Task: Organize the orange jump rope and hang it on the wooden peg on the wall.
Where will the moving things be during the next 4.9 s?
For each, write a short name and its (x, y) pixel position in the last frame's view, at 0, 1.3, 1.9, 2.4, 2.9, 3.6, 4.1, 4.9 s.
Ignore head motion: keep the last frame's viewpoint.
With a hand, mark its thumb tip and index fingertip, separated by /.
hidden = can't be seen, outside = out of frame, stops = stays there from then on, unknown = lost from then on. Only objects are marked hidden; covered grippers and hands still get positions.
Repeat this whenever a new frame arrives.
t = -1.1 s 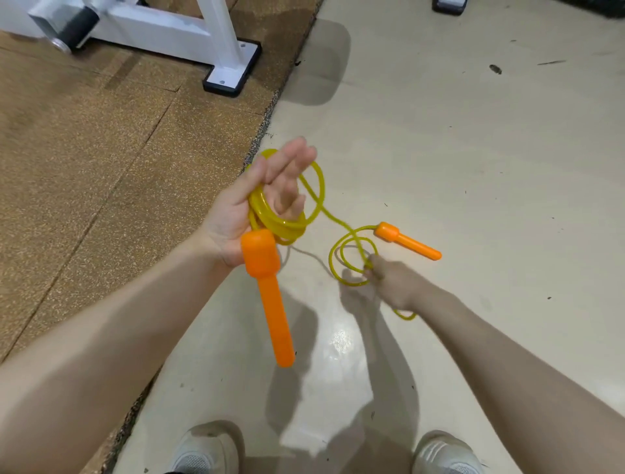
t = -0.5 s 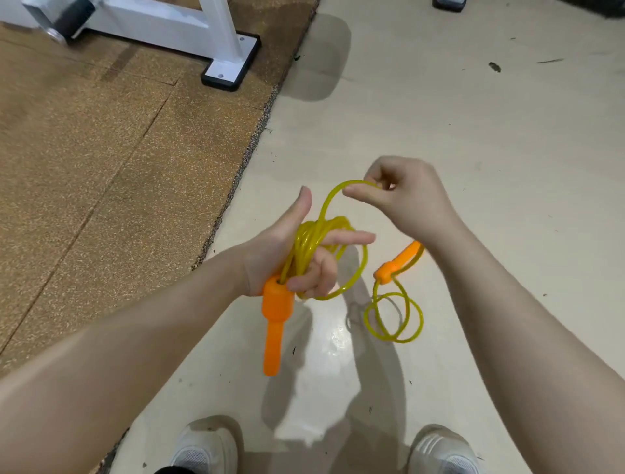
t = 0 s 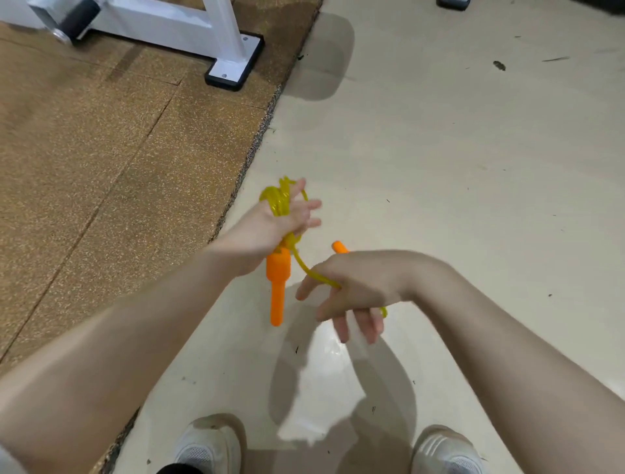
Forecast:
yellow jump rope with orange handles: (283, 220) (303, 243) (237, 200) (312, 227) (301, 231) (322, 244) (301, 247) (296, 270)
left hand: (307, 213)/(307, 183) (314, 197)/(319, 266) (262, 202)/(266, 208) (310, 170)/(312, 247) (303, 177)/(296, 212) (320, 215)/(332, 224) (295, 217)/(304, 223) (301, 249)/(298, 268)
right hand: (317, 312)/(295, 297) (324, 193)/(338, 202) (285, 309)/(263, 292) (324, 177)/(327, 168) (303, 184)/(297, 206) (330, 193)/(327, 224) (326, 275)/(315, 261) (286, 190)/(301, 160)

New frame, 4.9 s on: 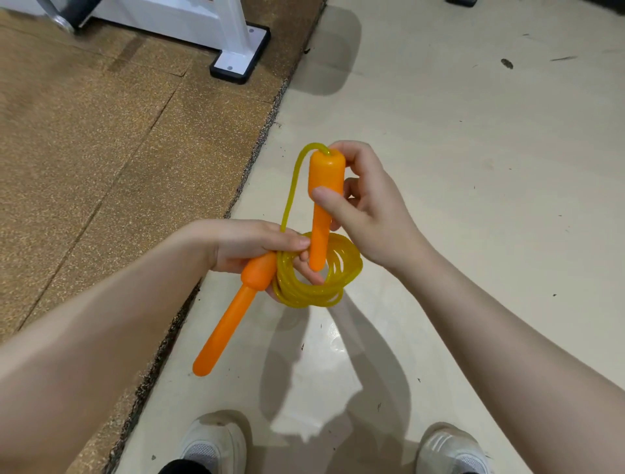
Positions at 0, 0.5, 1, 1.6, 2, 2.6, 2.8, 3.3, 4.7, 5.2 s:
yellow jump rope with orange handles: (311, 268) (303, 236) (419, 194) outside hidden hidden hidden hidden hidden hidden
left hand: (315, 246)/(310, 265) (313, 219)/(318, 221) (418, 160)/(426, 169) outside unknown
right hand: (305, 186)/(320, 156) (324, 236)/(323, 215) (448, 160)/(398, 165) unknown

